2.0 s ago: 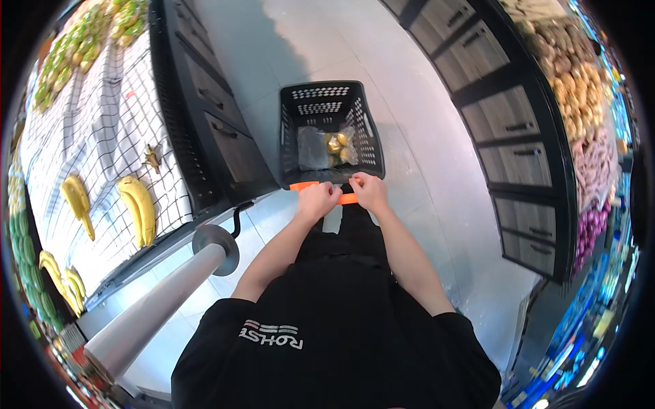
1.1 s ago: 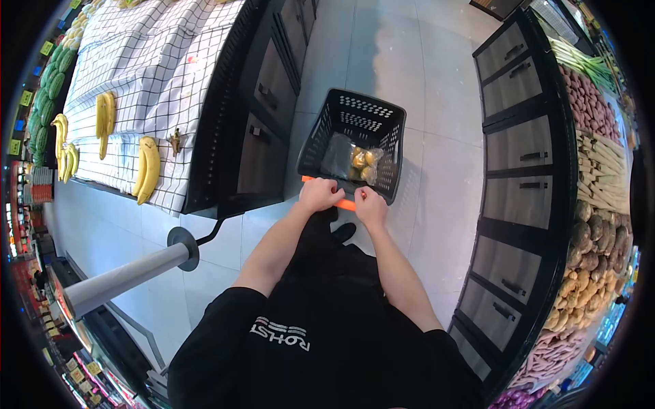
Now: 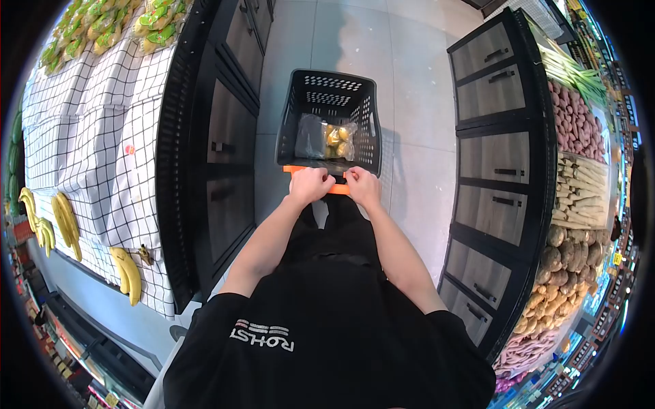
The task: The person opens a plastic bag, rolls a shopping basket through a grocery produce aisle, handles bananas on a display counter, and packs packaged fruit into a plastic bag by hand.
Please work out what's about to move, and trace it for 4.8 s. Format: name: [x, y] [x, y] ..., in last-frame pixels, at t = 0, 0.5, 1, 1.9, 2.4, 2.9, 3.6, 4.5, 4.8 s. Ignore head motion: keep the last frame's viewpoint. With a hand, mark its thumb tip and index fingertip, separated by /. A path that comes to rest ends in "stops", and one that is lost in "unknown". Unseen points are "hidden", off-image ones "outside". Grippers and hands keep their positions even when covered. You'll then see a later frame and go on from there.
black shopping basket with orange handle: [330, 126] [339, 86] [339, 60] [333, 38] [335, 31] [338, 31] [330, 71] stops
clear plastic bag of packaged yellow fruit: [339, 140] [348, 103] [349, 81] [341, 56] [344, 44] [346, 44] [338, 65] [338, 74] [334, 68]
left hand: [330, 178]/[323, 182] [333, 129]/[325, 134] [336, 95]/[328, 101] [335, 72]/[329, 79] [333, 57]/[326, 65] [328, 52]/[325, 57] [346, 82]/[338, 88] [346, 101]/[348, 105] [339, 90]/[339, 94]
right hand: [347, 173]/[350, 173] [349, 128]/[350, 132] [350, 97]/[351, 103] [348, 78]/[350, 84] [344, 72]/[347, 81] [359, 64]/[360, 69] [347, 69]/[349, 65] [352, 73]/[354, 76] [347, 74]/[351, 77]

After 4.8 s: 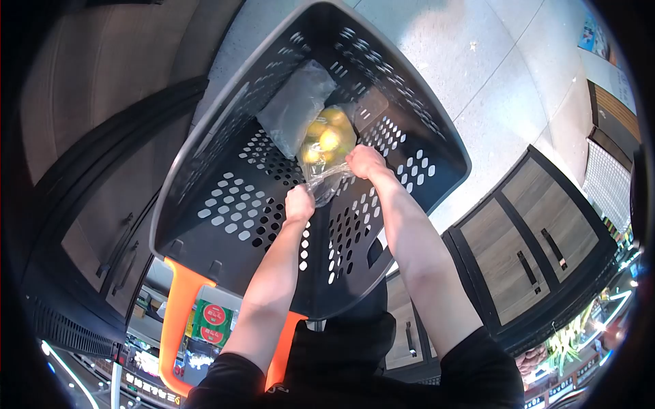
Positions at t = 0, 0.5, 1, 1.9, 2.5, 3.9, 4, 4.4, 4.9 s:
clear plastic bag of packaged yellow fruit: [326, 146] [322, 179] outside hidden hidden hidden hidden hidden hidden
left hand: [308, 191]/[307, 192] [280, 210]/[279, 209] outside unknown
right hand: [350, 157]/[355, 163] [336, 196]/[342, 210] outside unknown

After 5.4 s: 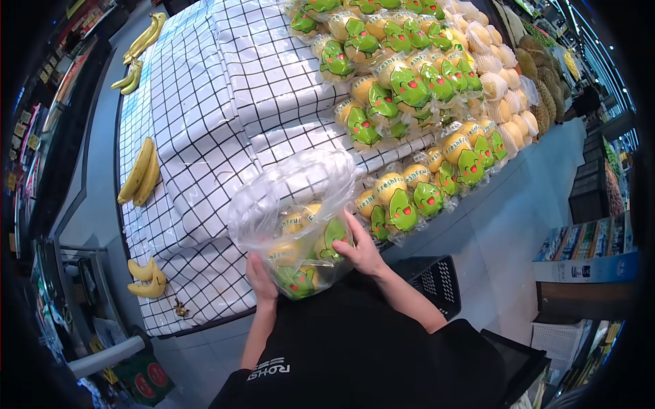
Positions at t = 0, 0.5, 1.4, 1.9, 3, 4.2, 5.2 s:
clear plastic bag of packaged yellow fruit: [298, 231] [301, 230] [300, 230] [300, 229] [303, 225] [331, 219] [317, 231]
left hand: [253, 258]/[262, 245] [277, 264]/[266, 237] [276, 274]/[263, 250] [302, 286]/[265, 256] [296, 284]/[264, 253] [362, 199]/[356, 188] [316, 236]/[310, 227]
right hand: [334, 242]/[339, 209] [330, 245]/[332, 216] [346, 247]/[347, 220] [342, 249]/[346, 222] [346, 257]/[349, 224] [391, 224]/[371, 202] [327, 224]/[324, 201]

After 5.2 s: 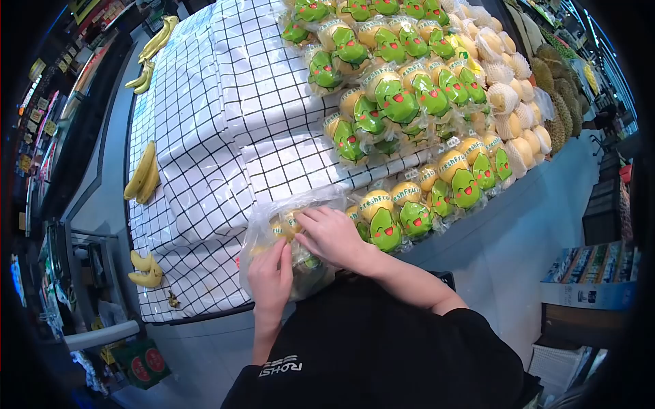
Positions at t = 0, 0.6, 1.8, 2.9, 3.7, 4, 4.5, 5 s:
left hand: [288, 250]/[284, 241] [291, 246]/[286, 227] [297, 254]/[271, 220] [295, 240]/[282, 220] stops
right hand: [301, 239]/[300, 216] [292, 237]/[296, 200] [298, 247]/[292, 218] [307, 237]/[309, 210] stops

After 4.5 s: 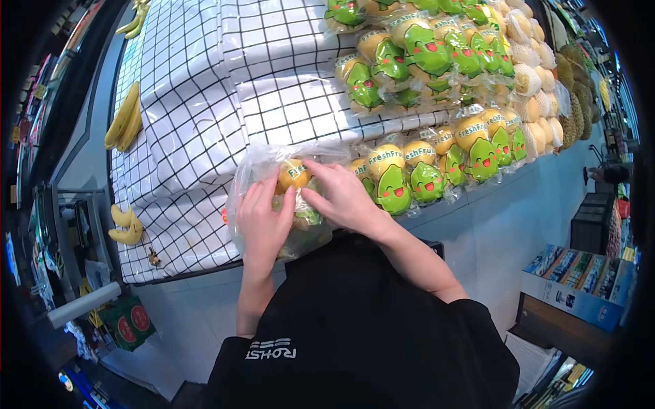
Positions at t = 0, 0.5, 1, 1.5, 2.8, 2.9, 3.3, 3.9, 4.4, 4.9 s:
clear plastic bag of packaged yellow fruit: [286, 200] [288, 200] [290, 199] [295, 193] [303, 190] stops
left hand: [291, 191]/[279, 170] [294, 191]/[282, 171] [297, 191]/[284, 172] [300, 193]/[287, 173] [414, 108]/[390, 53] [423, 101]/[394, 54] [419, 98]/[398, 60] [427, 95]/[408, 57] [422, 96]/[398, 61] [418, 95]/[397, 55]
right hand: [306, 192]/[308, 161] [304, 185]/[308, 158] [310, 192]/[314, 163] [321, 203]/[326, 173] [510, 91]/[510, 66] [511, 89]/[506, 65] [517, 70]/[501, 61] [514, 75]/[501, 55] [510, 65]/[497, 51] [505, 63]/[498, 50]

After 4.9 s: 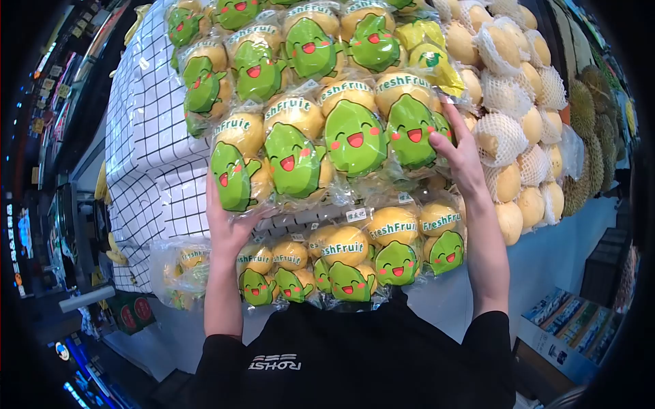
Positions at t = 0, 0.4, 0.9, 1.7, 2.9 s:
clear plastic bag of packaged yellow fruit: [184, 272] [184, 272] [184, 272] [175, 280] [170, 283]
left hand: [266, 205]/[234, 165] [262, 217]/[213, 162] [243, 219]/[214, 176] [183, 289]/[182, 288] [171, 280]/[150, 260]
right hand: [427, 134]/[442, 99] [434, 144]/[450, 109] [409, 168]/[430, 130] [183, 276]/[182, 265] [182, 307]/[163, 273]

